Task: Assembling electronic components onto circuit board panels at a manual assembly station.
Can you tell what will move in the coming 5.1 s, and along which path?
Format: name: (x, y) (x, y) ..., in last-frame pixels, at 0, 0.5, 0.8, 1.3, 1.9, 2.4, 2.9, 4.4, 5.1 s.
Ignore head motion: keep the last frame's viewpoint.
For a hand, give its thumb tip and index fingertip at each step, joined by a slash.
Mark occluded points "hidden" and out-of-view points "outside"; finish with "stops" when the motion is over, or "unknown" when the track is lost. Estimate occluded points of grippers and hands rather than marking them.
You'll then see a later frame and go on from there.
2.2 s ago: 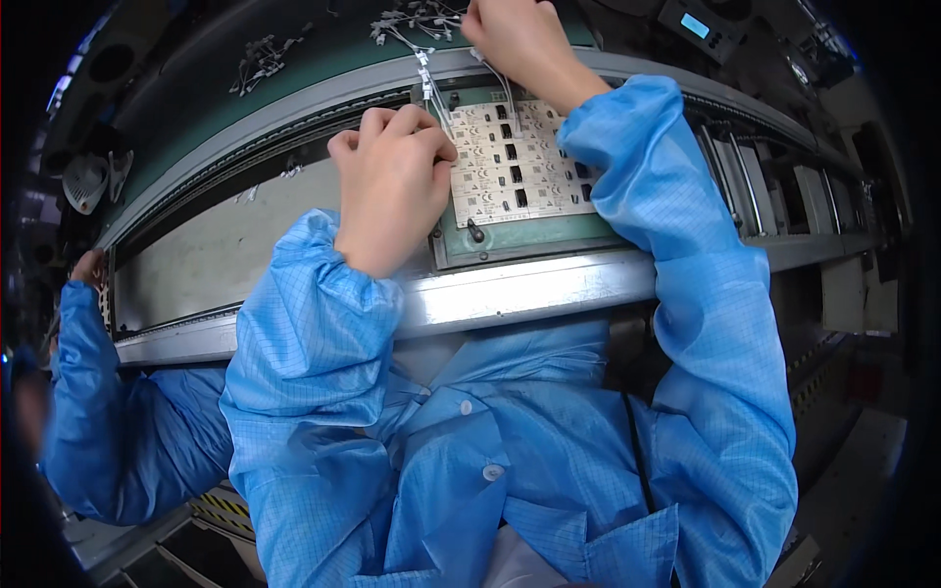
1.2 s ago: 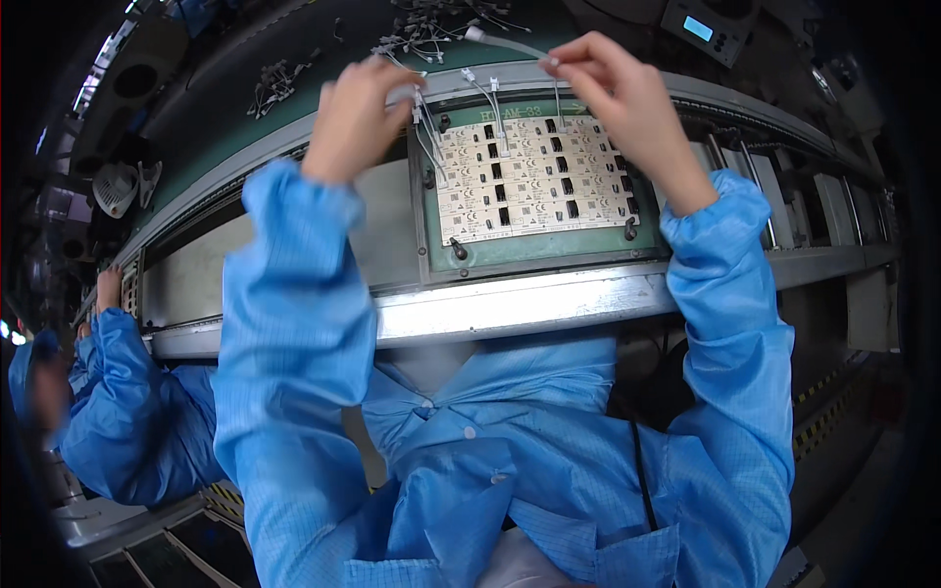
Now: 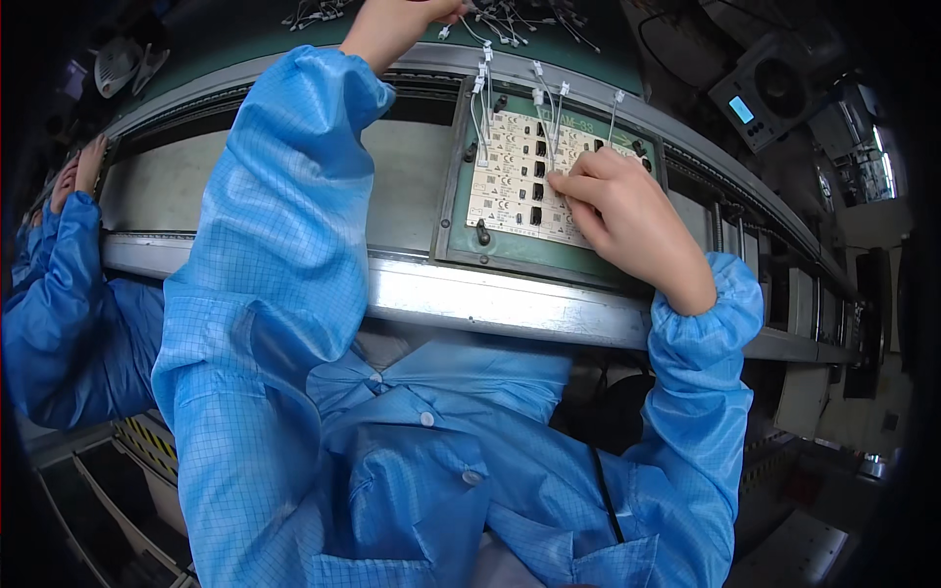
short white connector cable: (559, 125) (524, 118) (503, 115) (471, 111) stops
short white connector cable: (469, 26) (448, 25) (484, 87) (486, 117) (482, 114) (495, 128) (449, 22) hidden hidden
short white connector cable: hidden hidden hidden (538, 38) (686, 159) (683, 165) (645, 114) hidden (660, 174)
left hand: outside (435, 44)/(438, 39) (489, 142)/(492, 135) (486, 169)/(487, 163) (473, 158)/(478, 150) (480, 181)/(486, 170) (454, 88)/(458, 70) (471, 211)/(472, 199) (478, 105)/(475, 102)
right hand: (570, 194)/(567, 186) (489, 39)/(496, 31) (486, 49)/(489, 42) (570, 61)/outside (676, 88)/(650, 83) (688, 106)/(675, 99) (669, 84)/(660, 79) (683, 109)/(676, 93) (691, 162)/(681, 156)

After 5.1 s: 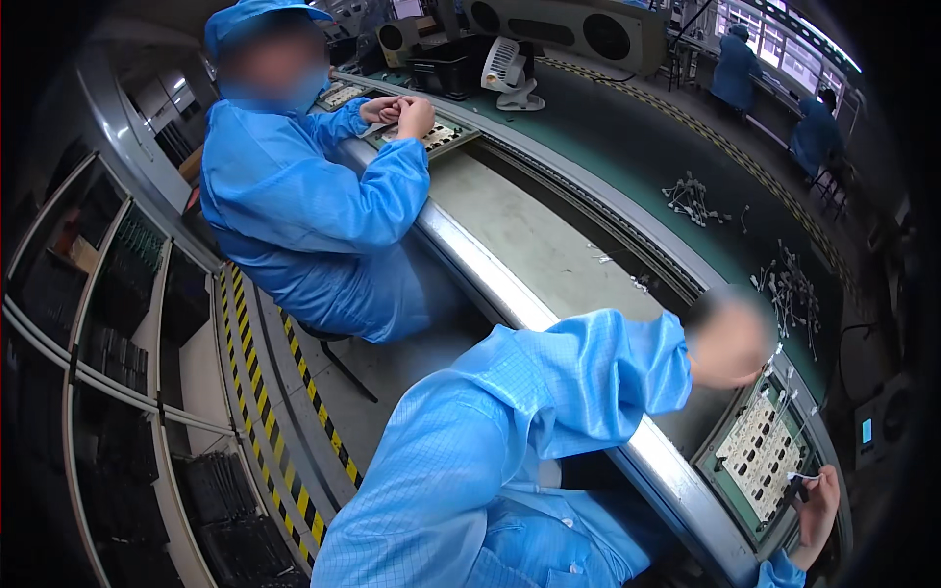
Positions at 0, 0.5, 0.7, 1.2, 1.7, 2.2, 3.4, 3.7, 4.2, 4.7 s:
short white connector cable: (803, 476) (778, 460) (822, 405) (822, 377) (817, 374) (787, 393) (773, 402) hidden hidden hidden
short white connector cable: hidden hidden hidden hidden hidden (805, 266) (771, 285) (763, 324) (717, 374) (721, 387)
left hand: (751, 374)/(750, 368) (717, 268)/(719, 265) (717, 288)/(720, 283) (737, 281)/(746, 274) (772, 335)/(780, 339) (807, 252)/(810, 247) (755, 298)/(749, 292) (720, 348)/(725, 346) (679, 397)/(686, 394) (676, 404)/(684, 402)
right hand: (824, 476)/(822, 469) (811, 452)/(806, 442) (844, 416)/(841, 402) (819, 408)/(817, 393) (808, 407)/(808, 398) (781, 417)/(784, 412) (767, 452)/(761, 429) (785, 308)/(786, 305) (775, 290)/(780, 289) (785, 292)/(787, 302)

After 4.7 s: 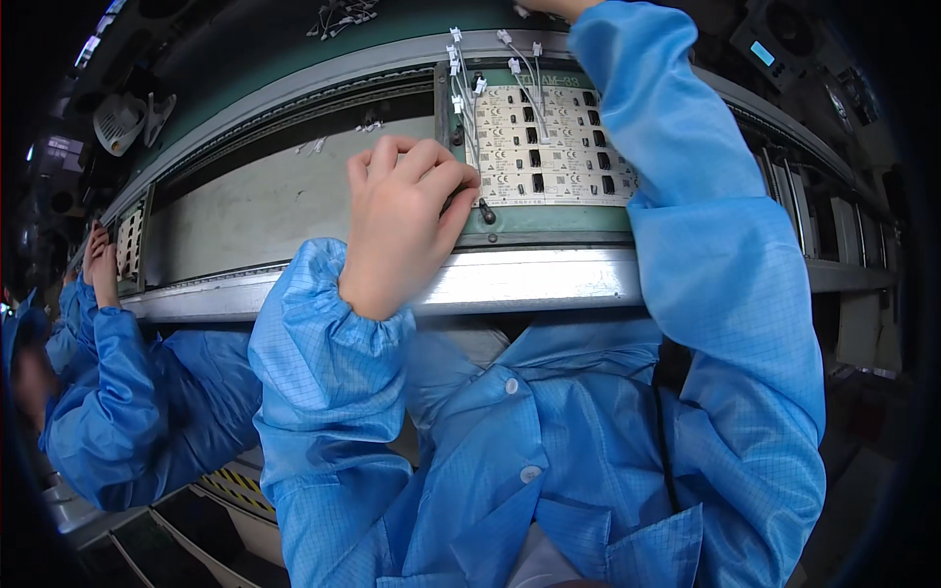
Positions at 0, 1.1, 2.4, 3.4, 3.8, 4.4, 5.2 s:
short white connector cable: hidden (656, 71) (608, 46) (591, 99) stops
short white connector cable: hidden hidden (510, 13) (528, 7) (536, 25) (546, 54) (504, 86)
left hand: (457, 197)/(460, 188) (564, 10)/outside (502, 39)/(498, 9) (502, 28)/(499, 26) (489, 13)/outside (508, 80)/(515, 50) (522, 144)/(515, 133)
right hand: outside (663, 36)/(646, 9) (626, 86)/(630, 78) (609, 142)/(611, 135) (620, 155)/(604, 141) (531, 21)/(527, 12) (632, 21)/(622, 16)

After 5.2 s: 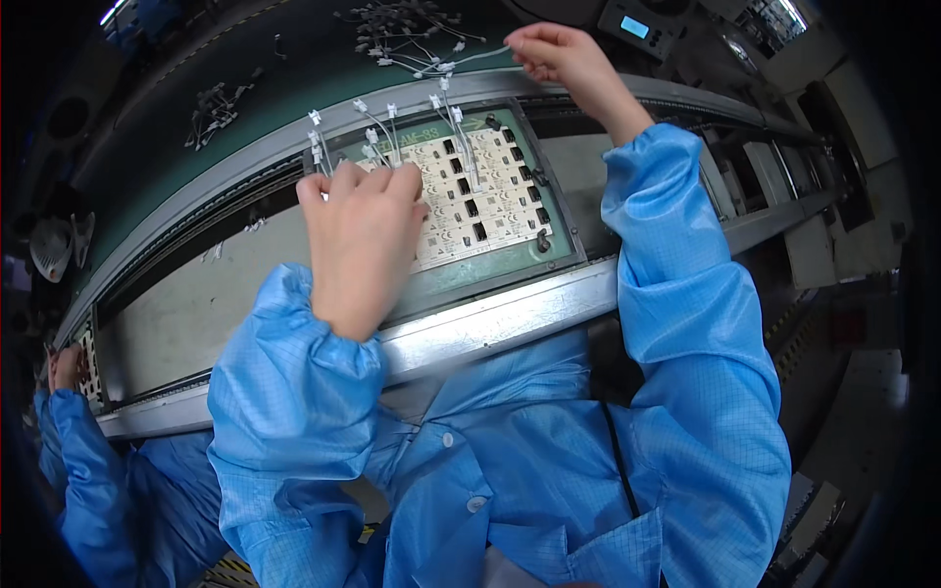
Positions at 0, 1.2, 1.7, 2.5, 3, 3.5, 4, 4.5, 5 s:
short white connector cable: (379, 159) (413, 177) (413, 183) (413, 193) (413, 193) (413, 193) hidden hidden hidden
short white connector cable: (476, 57) hidden (500, 24) (491, 83) (484, 165) (482, 166) (496, 165) (484, 164) (479, 167)
short white connector cable: hidden hidden hidden hidden (419, 47) (385, 124) (382, 120) (375, 100) (381, 137)
left hand: (411, 207)/(402, 199) (409, 233)/(407, 227) (407, 154)/(400, 150) (411, 65)/(406, 58) (369, 72)/(375, 66) (377, 141)/(379, 125) (393, 164)/(397, 145) (378, 155)/(381, 137) (382, 166)/(382, 155)
right hand: (513, 47)/(504, 43) (525, 14)/(517, 8) (529, 21)/(518, 13) (527, 109)/(519, 98) (504, 211)/(505, 202) (524, 217)/(503, 205) (512, 206)/(511, 199) (516, 207)/(515, 200) (528, 219)/(511, 208)

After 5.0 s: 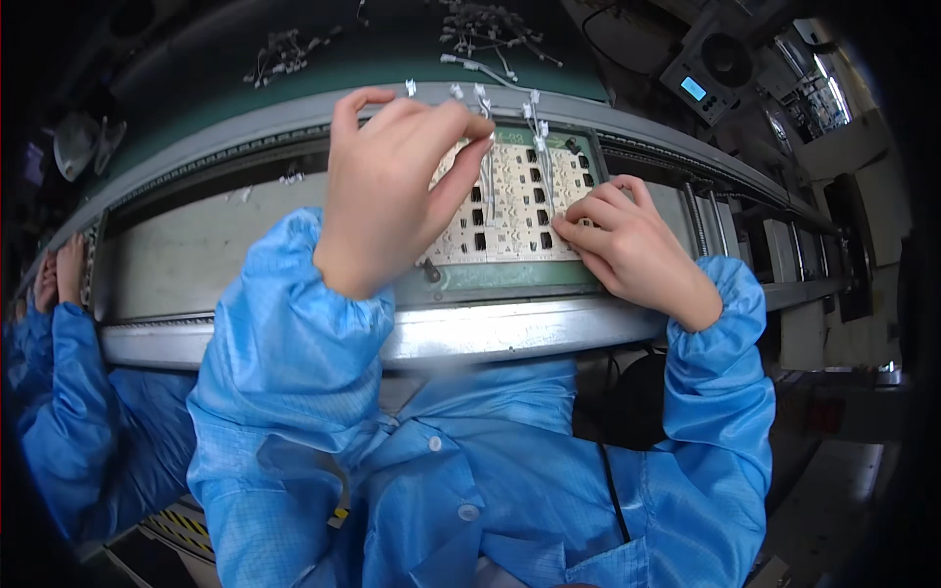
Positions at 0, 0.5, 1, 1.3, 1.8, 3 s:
short white connector cable: (487, 123) (472, 179) (478, 177) (479, 192) (475, 190) (484, 202)
short white connector cable: hidden (487, 71) (527, 82) (555, 90) (606, 111) (553, 194)
left hand: (476, 151)/(482, 141) (481, 244)/(485, 236) (467, 254)/(475, 248) (463, 252)/(470, 247) (462, 250)/(471, 244) (453, 166)/(471, 146)
right hand: (578, 239)/(565, 226) (509, 86)/(520, 87) (577, 48)/(581, 51) (621, 72)/(618, 76) (640, 92)/(634, 92) (581, 251)/(570, 240)

